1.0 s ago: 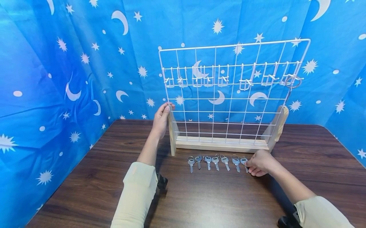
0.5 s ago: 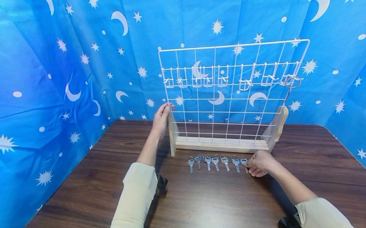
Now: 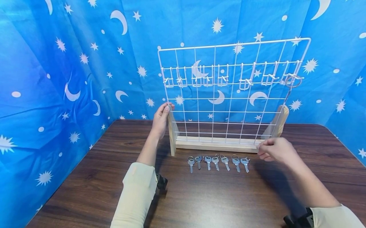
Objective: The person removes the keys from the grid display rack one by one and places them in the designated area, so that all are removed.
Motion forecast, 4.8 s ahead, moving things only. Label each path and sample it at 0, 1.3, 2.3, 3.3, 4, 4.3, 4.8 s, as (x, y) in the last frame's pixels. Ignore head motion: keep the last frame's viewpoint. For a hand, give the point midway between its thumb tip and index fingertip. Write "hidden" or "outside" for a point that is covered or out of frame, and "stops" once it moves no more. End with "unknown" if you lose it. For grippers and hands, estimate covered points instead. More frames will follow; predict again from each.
silver key on a ring: (290, 87) (290, 87) (288, 93) (294, 95) (291, 110) (286, 117) (281, 125)
right hand: (260, 148) (289, 93) (292, 88) (295, 93) (290, 110) (284, 117) (280, 126)

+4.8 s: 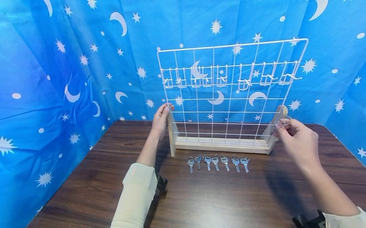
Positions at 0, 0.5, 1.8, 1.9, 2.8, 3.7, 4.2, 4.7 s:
silver key on a ring: (280, 125) (270, 134) (261, 150) (260, 151) (256, 161) stops
right hand: (279, 126) (271, 132) (262, 150) (261, 152) (260, 162) (260, 164) stops

